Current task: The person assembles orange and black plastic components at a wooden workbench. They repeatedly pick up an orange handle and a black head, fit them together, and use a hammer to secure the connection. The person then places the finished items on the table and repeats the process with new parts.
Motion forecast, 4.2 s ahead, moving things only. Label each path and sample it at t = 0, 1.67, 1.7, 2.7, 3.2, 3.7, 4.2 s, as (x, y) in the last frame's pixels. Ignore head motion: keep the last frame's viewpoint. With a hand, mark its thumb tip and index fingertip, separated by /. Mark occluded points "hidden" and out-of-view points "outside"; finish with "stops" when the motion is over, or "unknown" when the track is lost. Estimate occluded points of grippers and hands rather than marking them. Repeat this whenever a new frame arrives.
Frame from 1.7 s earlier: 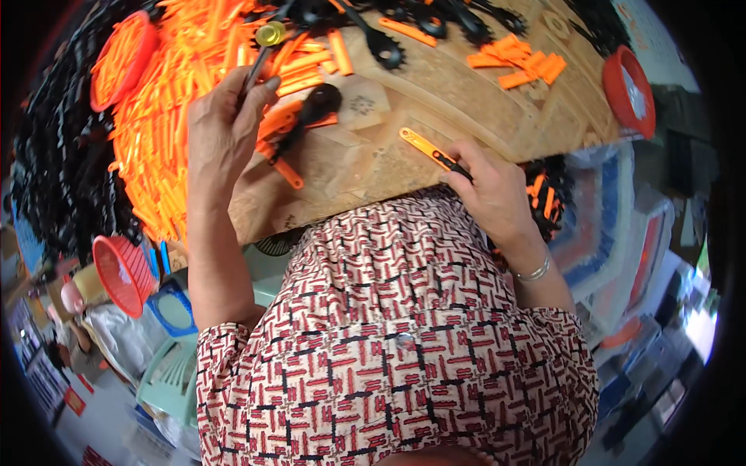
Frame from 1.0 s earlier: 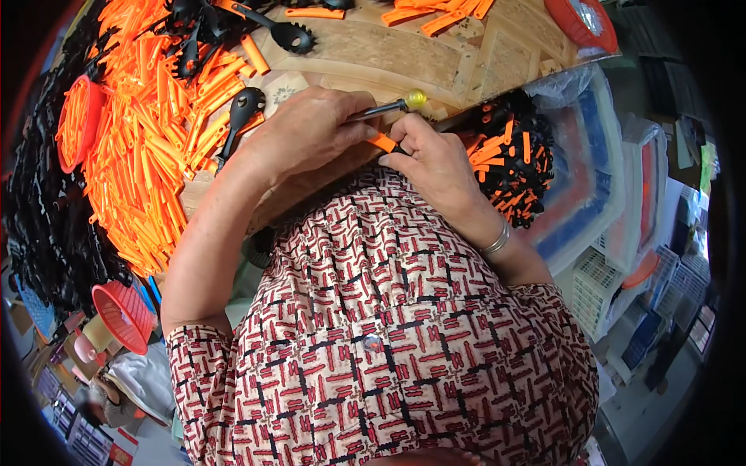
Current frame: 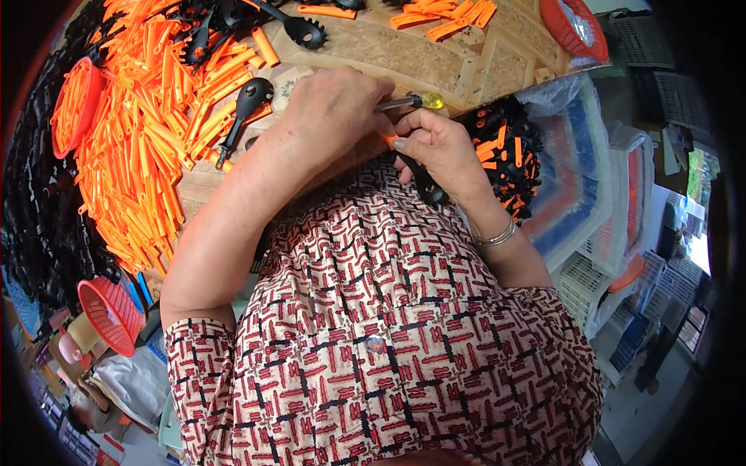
small mallet with yellow and black head: (371, 108) (306, 133) (304, 132) (190, 141) (210, 118) (254, 109) (335, 123)
black pasta server with orange handle: (403, 155) (385, 142) (385, 143) hidden hidden hidden hidden
black pasta server with orange handle: hidden hidden hidden (274, 24) (333, 37) (386, 143) (382, 147)
orange handle half: (388, 136) (367, 119) (365, 117) hidden hidden hidden hidden
left hand: (383, 124)/(372, 100) (294, 149)/(322, 108) (288, 150)/(317, 110) (206, 137)/(201, 134) (219, 119)/(211, 111) (253, 111)/(248, 99) (349, 138)/(349, 124)
right hand: (394, 143)/(395, 140) (379, 134)/(387, 130) (379, 135)/(387, 132) (290, 22)/(288, 11) (335, 46)/(351, 51) (391, 150)/(393, 159) (377, 151)/(384, 161)

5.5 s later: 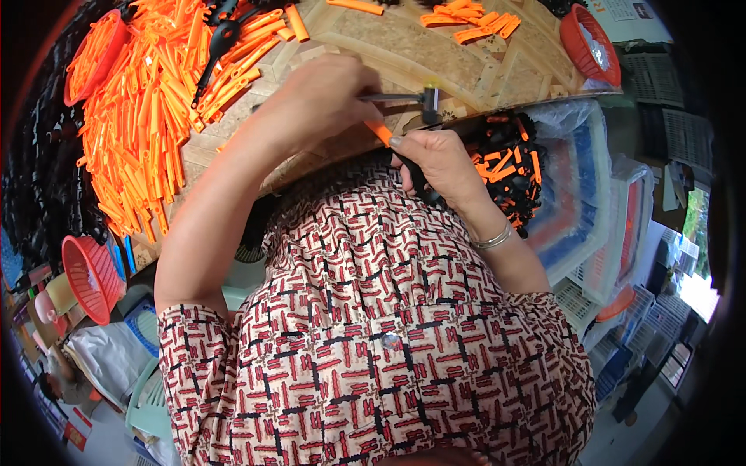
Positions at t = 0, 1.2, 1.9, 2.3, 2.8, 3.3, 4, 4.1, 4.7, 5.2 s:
small mallet with yellow and black head: (361, 99) (256, 131) (259, 120) (226, 95) (310, 82) (269, 107) (210, 103) (214, 98) (335, 111) (384, 46)
black pasta server with orange handle: (397, 149) (489, 163) hidden hidden hidden hidden hidden hidden hidden hidden
black pasta server with orange handle: hidden hidden hidden outside (412, 143) (401, 145) (396, 146) (397, 147) (388, 150) (391, 151)
orange handle half: (377, 128) (468, 144) hidden hidden hidden hidden hidden hidden hidden hidden
orange handle half: (241, 131) (241, 131) (270, 116) (300, 107) (344, 95) (283, 133) (233, 93) (240, 82) hidden hidden
orange handle half: hidden hidden hidden hidden hidden hidden hidden hidden (365, 115) (430, 52)
left hand: (372, 108)/(371, 84) (269, 146)/(259, 120) (264, 125)/(254, 114) (240, 102)/(233, 89) (340, 84)/(331, 74) (286, 114)/(277, 110) (221, 106)/(210, 94) (227, 102)/(215, 91) (372, 118)/(360, 108) (425, 54)/(412, 50)
right hand: (391, 139)/(396, 167) (487, 161)/(488, 177) outside outside (417, 154)/(424, 151) (404, 152)/(399, 153) (402, 155)/(396, 155) (399, 157)/(392, 156) (388, 156)/(387, 171) (391, 152)/(383, 162)

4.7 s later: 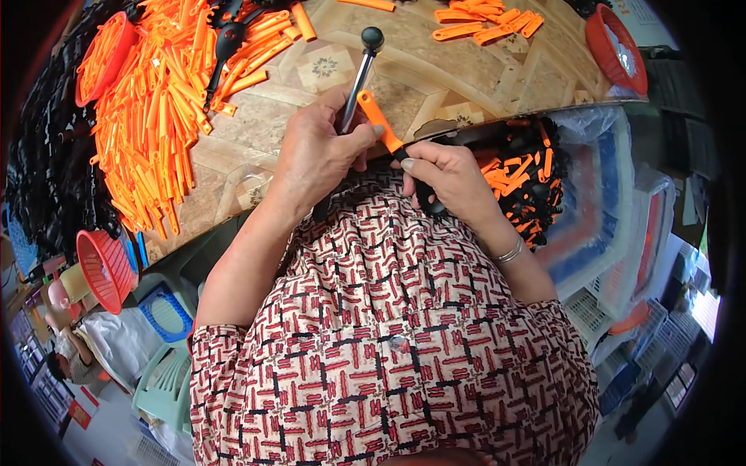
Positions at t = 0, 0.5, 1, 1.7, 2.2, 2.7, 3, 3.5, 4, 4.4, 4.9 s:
small mallet with yellow and black head: (346, 116) (397, 49) (258, 87) (273, 113) (352, 121) (361, 123) (324, 96) (270, 140) (302, 145) (269, 66) (252, 92)
orange handle half: (379, 121) (445, 55) (459, 49) stops
orange handle half: hidden hidden hidden (308, 114) (381, 143) (381, 143) (371, 129) (369, 126) (383, 142) hidden hidden
left hand: (385, 126)/(373, 113) (441, 59)/(428, 53) (264, 100)/(262, 88) (296, 129)/(289, 114) (369, 136)/(363, 121) (369, 133)/(367, 117) (338, 119)/(337, 92) (275, 164)/(277, 123) (312, 151)/(317, 110) (283, 66)/(274, 56) (270, 101)/(263, 79)
right hand: (402, 164)/(401, 179) (406, 160)/(398, 169) (409, 160)/(400, 163) (399, 162)/(397, 173) (400, 162)/(400, 175) (396, 153)/(398, 173) (395, 150)/(401, 174) (393, 148)/(396, 174) (413, 162)/(416, 182) (540, 124)/(541, 113) outside

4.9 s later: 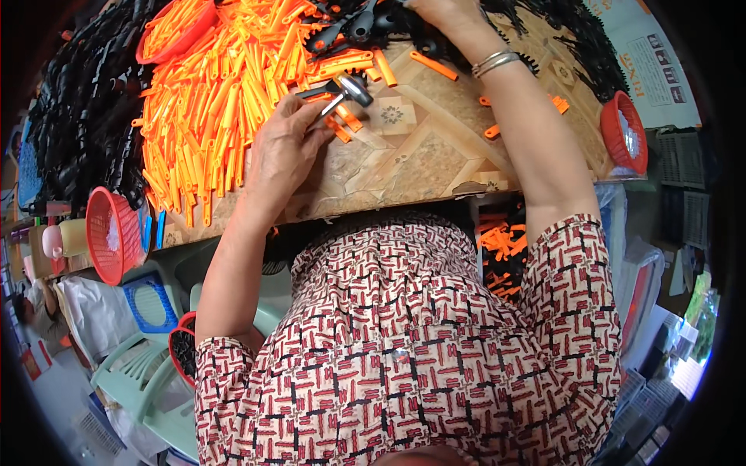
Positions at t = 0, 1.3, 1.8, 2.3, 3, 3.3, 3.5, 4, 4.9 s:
small mallet with yellow and black head: (315, 116) (419, 165) (415, 165) (368, 182) (373, 183) (285, 83) (295, 88) (319, 108) (284, 76)
black pasta server with orange handle: hidden (443, 208) (437, 211) (437, 209) (457, 214) hidden hidden hidden hidden
black pasta server head: (330, 87) (330, 87) (330, 87) (330, 87) (330, 87) (330, 87) (330, 87) (379, 110) (434, 135)
orange handle half: (336, 127) (431, 188) (426, 191) (426, 182) (446, 191) hidden hidden hidden hidden
left hand: (329, 130)/(327, 108) (426, 180)/(421, 167) (422, 177)/(428, 162) (366, 192)/(394, 162) (371, 192)/(398, 166) (302, 85)/(296, 75) (310, 89)/(301, 78) (326, 116)/(332, 101) (315, 78)/(314, 72)
right hand: outside (445, 211)/(436, 226) (435, 204)/(427, 228) (434, 200)/(430, 228) (456, 208)/(451, 228) (562, 226)/(568, 221) (513, 162)/(513, 155) (391, 105)/(380, 68) (439, 144)/(439, 135)

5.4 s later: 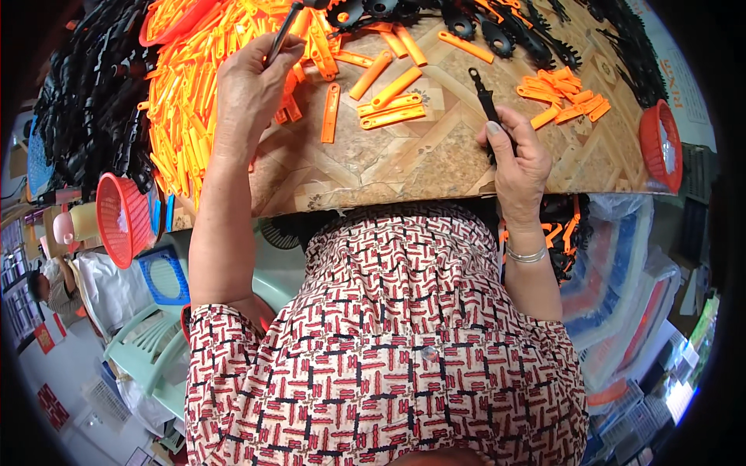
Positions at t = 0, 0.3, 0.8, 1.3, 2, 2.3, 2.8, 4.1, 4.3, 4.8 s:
small mallet with yellow and black head: (272, 54) (274, 56) (264, 47) (193, 114) (243, 135) (254, 114) (240, 81) (359, 109) (345, 100) (360, 106)
black pasta server head: (492, 114) (487, 117) (487, 115) (486, 116) (484, 115) (482, 124) (458, 129) (442, 130) stops
left hand: (294, 52)/(294, 45) (299, 54)/(292, 48) (283, 36)/(280, 30) (210, 101)/(212, 101) (258, 129)/(263, 115) (268, 114)/(272, 99) (267, 79)/(265, 61) (376, 123)/(381, 106) (370, 116)/(373, 99) (376, 119)/(377, 101)
right hand: (488, 125)/(488, 109) (482, 126)/(485, 111) (483, 127)/(487, 112) (488, 128)/(487, 113) (488, 130)/(486, 113) (482, 135)/(479, 120) (443, 136)/(442, 119) (412, 136)/(412, 123) stops

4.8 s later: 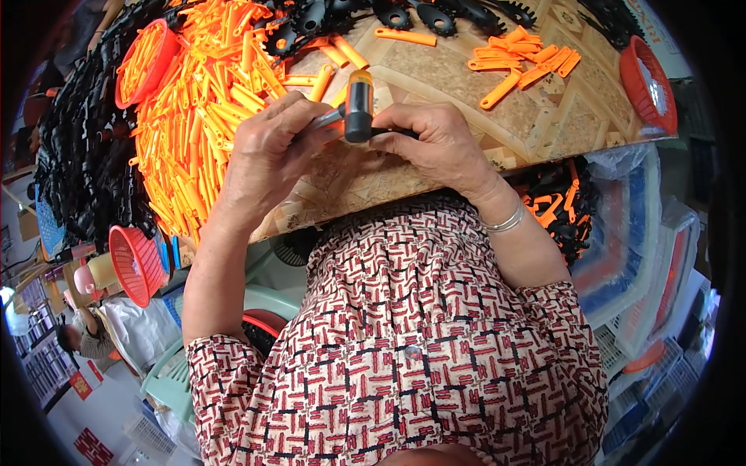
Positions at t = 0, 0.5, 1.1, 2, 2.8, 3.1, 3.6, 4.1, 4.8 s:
small mallet with yellow and black head: (312, 126) (321, 129) (323, 141) (278, 143) (378, 143) (390, 131) (391, 143) (353, 119) (338, 151)
black pasta server head: (394, 132) (394, 136) (388, 145) (443, 179) (434, 182) stops
orange handle half: (340, 128) (352, 130) (354, 145) (413, 144) (410, 164) hidden hidden hidden hidden
orange handle half: hidden hidden hidden hidden (413, 165) (414, 163) (418, 163) (409, 140) (407, 142)
left hand: (330, 134)/(327, 117) (334, 138)/(324, 127) (341, 145)/(334, 139) (301, 138)/(300, 125) (396, 166)/(397, 149) (405, 153)/(399, 142) (412, 151)/(413, 134) (369, 130)/(381, 100) (350, 171)/(369, 128)
right hand: (374, 145)/(373, 132) (382, 149)/(383, 136) (389, 155)/(383, 138) (445, 182)/(436, 194) (433, 181)/(430, 201) (433, 181)/(430, 200) (435, 180)/(430, 201) (435, 173)/(430, 191) (434, 174)/(429, 194)

